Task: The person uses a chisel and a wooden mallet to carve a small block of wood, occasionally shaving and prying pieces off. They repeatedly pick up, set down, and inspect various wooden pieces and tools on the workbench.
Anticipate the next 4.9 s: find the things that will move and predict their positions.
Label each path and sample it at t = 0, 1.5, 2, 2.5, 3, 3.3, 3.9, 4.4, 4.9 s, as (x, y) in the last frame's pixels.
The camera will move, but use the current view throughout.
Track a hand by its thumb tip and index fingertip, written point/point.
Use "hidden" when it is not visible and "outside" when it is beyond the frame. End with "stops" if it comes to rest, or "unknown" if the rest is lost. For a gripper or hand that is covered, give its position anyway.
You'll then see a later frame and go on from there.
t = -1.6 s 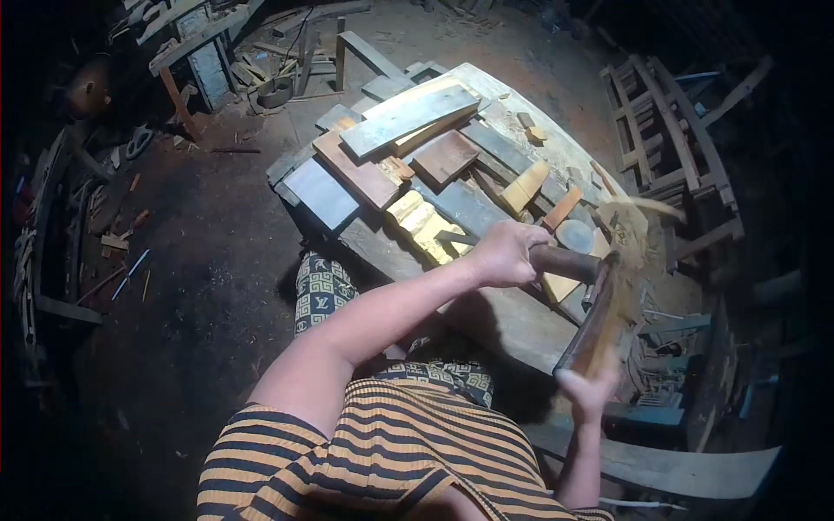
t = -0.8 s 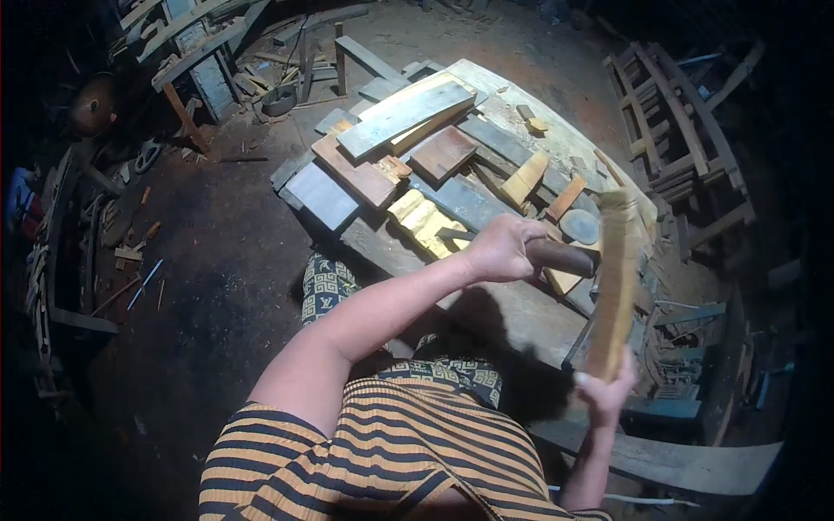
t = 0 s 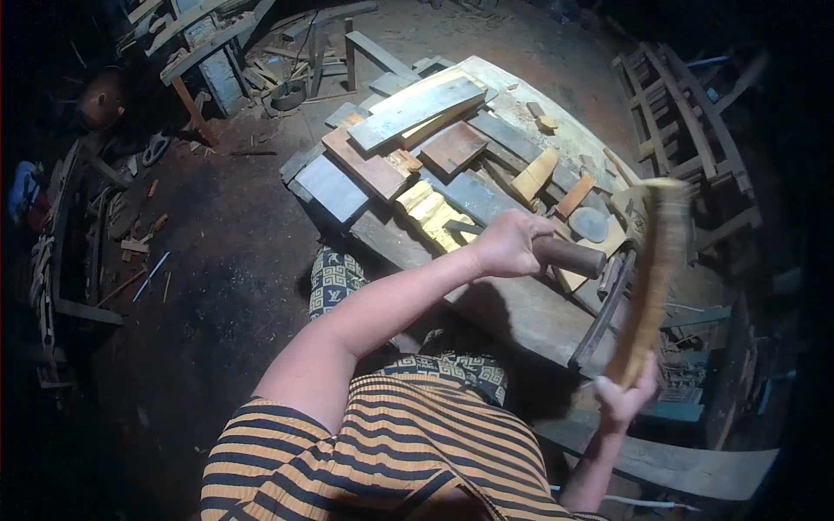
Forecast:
chisel with dark wooden handle: (524, 245) (525, 247) (526, 248) (470, 167) (400, 153) (396, 154) (417, 146) stops
long wooden mallet club: (650, 289) (624, 295) (698, 364) (568, 289) (510, 271) (507, 273) (602, 116) outside (410, 38)
left hand: (541, 263)/(543, 247) (539, 262)/(537, 243) (541, 265)/(538, 245) (502, 179)/(492, 161) (403, 133)/(402, 134) (395, 134)/(395, 138) (438, 136)/(431, 139) (440, 143)/(432, 144) (445, 144)/(435, 148)
right hand: (602, 381)/(627, 342) (583, 383)/(614, 345) (618, 390)/(643, 352) (549, 347)/(562, 325) (504, 328)/(516, 318) (500, 328)/(516, 318) (585, 234)/(606, 162) (450, 28)/outside (449, 88)/(456, 53)

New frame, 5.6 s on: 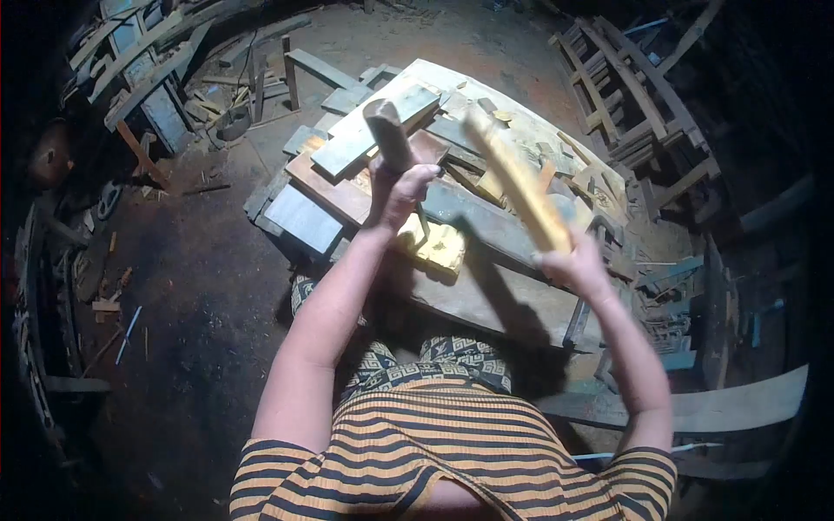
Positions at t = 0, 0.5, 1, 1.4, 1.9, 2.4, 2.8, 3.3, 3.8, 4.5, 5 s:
chisel with dark wooden handle: (404, 172) (491, 216) (526, 269) (478, 292) (467, 292) (474, 287) (464, 284) (465, 312) (469, 311) (482, 293) (497, 288)
long wooden mallet club: (521, 186) (496, 248) stops
left hand: (433, 166)/(422, 173) (517, 227)/(513, 212) (443, 276)/(454, 221) (431, 271)/(446, 221) (333, 271)/(301, 261) (346, 245)/(331, 254) (353, 241)/(347, 249) (414, 252)/(433, 267) (407, 263)/(435, 273) (411, 284)/(414, 294) (435, 264)/(430, 226)
right hand: (536, 257)/(548, 231) (550, 281)/(564, 216) (552, 297)/(556, 281) (493, 339)/(502, 320) (494, 339)/(501, 326) (496, 336)/(497, 320) (489, 331)/(496, 318) (500, 345)/(505, 329) (501, 347)/(504, 329) (503, 340)/(507, 328) (510, 334)/(511, 322)

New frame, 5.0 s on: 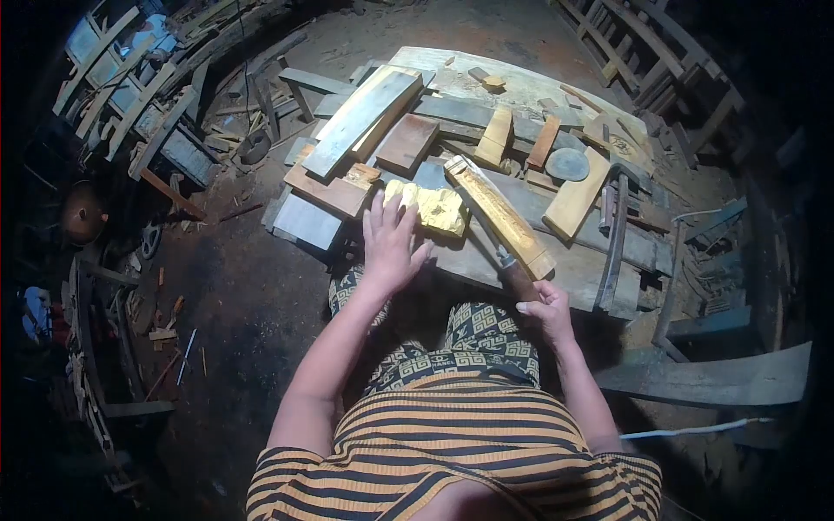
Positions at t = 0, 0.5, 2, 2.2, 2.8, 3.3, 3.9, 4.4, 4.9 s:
chisel with dark wooden handle: (503, 258) (501, 256) (505, 260) (502, 263) (502, 253) (496, 253) (501, 251) (494, 223) (484, 208)
carved yellow wood block: (425, 210) (424, 209) (309, 290) (354, 273) (425, 204) (427, 207) (435, 218) (434, 228) (435, 225)
left hand: (428, 243)/(414, 206) (421, 236)/(416, 206) (273, 296)/(311, 279) (318, 273)/(363, 264) (431, 232)/(390, 191) (428, 242)/(399, 208) (420, 248)/(411, 207) (414, 228)/(425, 191) (420, 252)/(418, 188)
right hand: (522, 307)/(525, 294) (523, 305)/(524, 292) (523, 305)/(524, 289) (522, 308)/(523, 293) (522, 308)/(525, 293) (514, 308)/(519, 292) (550, 293)/(550, 260) (552, 240)/(552, 211) (528, 204)/(539, 194)

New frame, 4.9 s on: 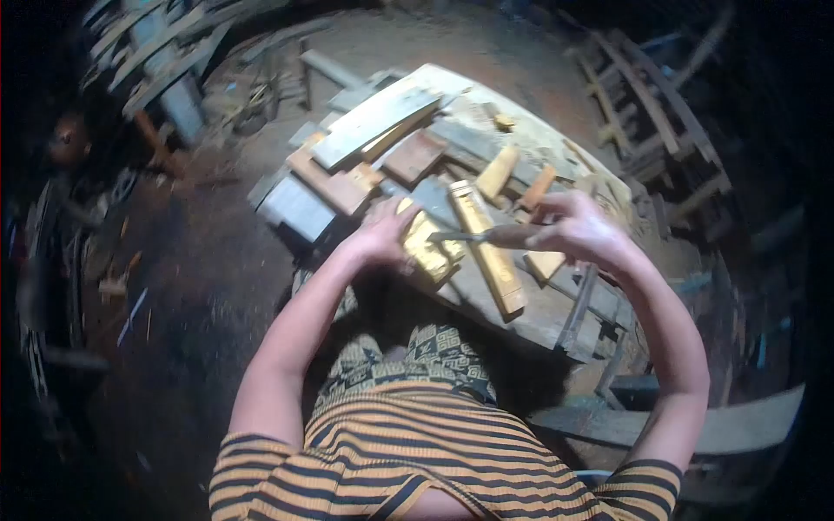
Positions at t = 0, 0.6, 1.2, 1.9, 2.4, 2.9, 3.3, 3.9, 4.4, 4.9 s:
chisel with dark wooden handle: (493, 236) (469, 216) (472, 222) (475, 224) (433, 201) (384, 186) (436, 273) (464, 233) stops
long wooden mallet club: (489, 247) (489, 247) (604, 211) (582, 221) (568, 236) (492, 249) (500, 252) stops
left hand: (407, 263)/(419, 203) (494, 230)/(493, 208) (498, 236)/(495, 220) (500, 238)/(490, 228) (465, 208)/(456, 193) (413, 189)/(409, 187) (452, 282)/(454, 276) (323, 333)/(302, 293) (316, 340)/(288, 306) (303, 332)/(278, 310)
right hand: (534, 241)/(542, 234) (505, 267)/(526, 241) (577, 269)/(599, 240) (575, 316)/(598, 265) (547, 302)/(561, 268) (498, 290)/(522, 246) (486, 333)/(488, 311) (468, 283)/(485, 259) stops

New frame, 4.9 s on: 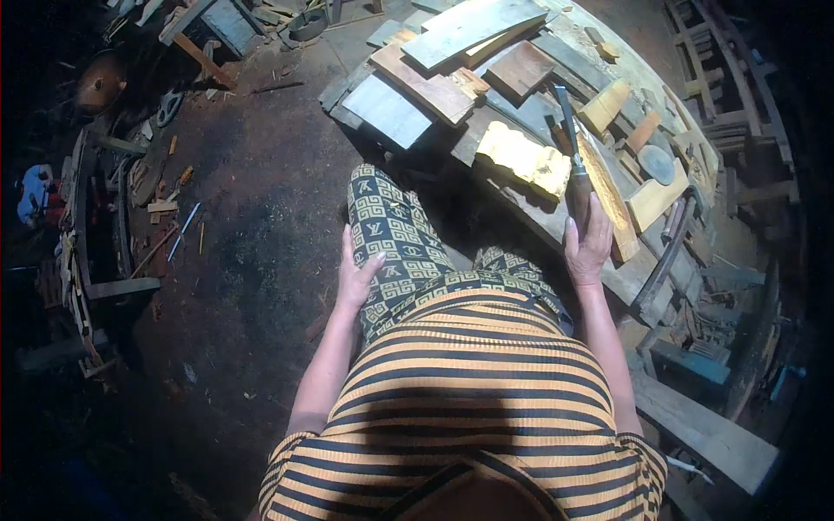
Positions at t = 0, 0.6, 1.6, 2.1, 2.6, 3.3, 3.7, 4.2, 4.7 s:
chisel with dark wooden handle: (576, 160) (579, 162) (595, 166) (587, 165) (582, 163) (580, 160) (588, 144) (587, 149) (593, 152)
carved yellow wood block: (524, 160) (524, 160) (532, 163) (534, 165) (533, 164) (538, 162) (549, 117) (548, 103) (566, 144)
left hand: (382, 254)/(351, 225) (404, 244)/(378, 214) (511, 181)/(536, 127) (519, 187)/(530, 135) (515, 186)/(526, 133) (520, 186)/(535, 137) (531, 99)/(543, 125) (518, 82)/(550, 115) (539, 150)/(537, 133)
right hand: (575, 220)/(595, 193) (576, 226)/(600, 198) (585, 234)/(609, 205) (579, 235)/(594, 203) (578, 234)/(584, 211) (579, 227)/(585, 205) (585, 210)/(588, 188) (585, 213)/(588, 189) (582, 216)/(588, 195)

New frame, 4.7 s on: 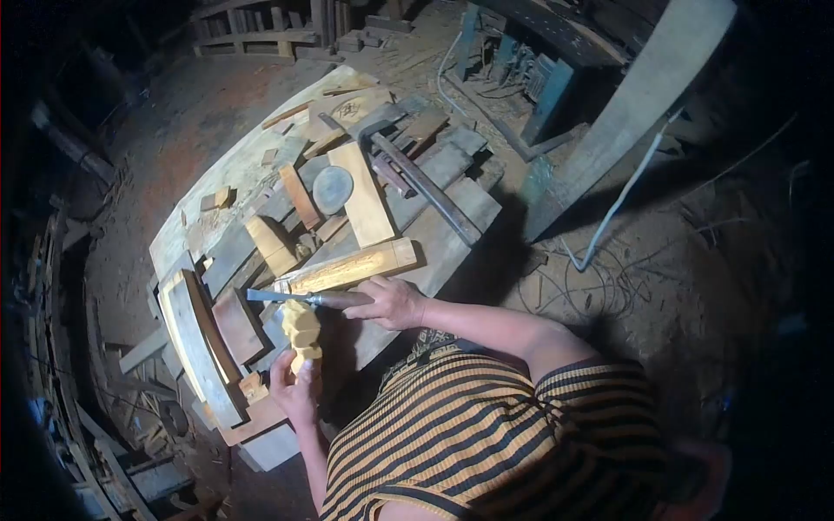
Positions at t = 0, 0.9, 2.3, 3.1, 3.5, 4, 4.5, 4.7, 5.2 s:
chisel with dark wooden handle: (310, 298) (308, 278) (318, 331) (283, 341) (286, 332) (310, 326) stops
long wooden mallet club: (348, 268) (348, 268) hidden (331, 275) (310, 242) (294, 196) (474, 92) (334, 249) (434, 117)
carved yellow wood block: (302, 337) (319, 344) (313, 363) stops
left hand: (307, 364)/(294, 355) (328, 366)/(293, 346) (348, 322)/(322, 306) (312, 323)/(300, 331) (316, 321)/(299, 319) (338, 313)/(318, 299) (338, 313)/(322, 307) (337, 312)/(320, 308) (333, 312)/(314, 299)
right hand: (369, 317)/(349, 314) (355, 294)/(331, 265) (325, 365)/(300, 334) (364, 284)/(352, 249) (353, 272)/(352, 236) (411, 280)/(346, 184) (469, 261)/(418, 158) (425, 303)/(371, 247) (443, 288)/(390, 202)

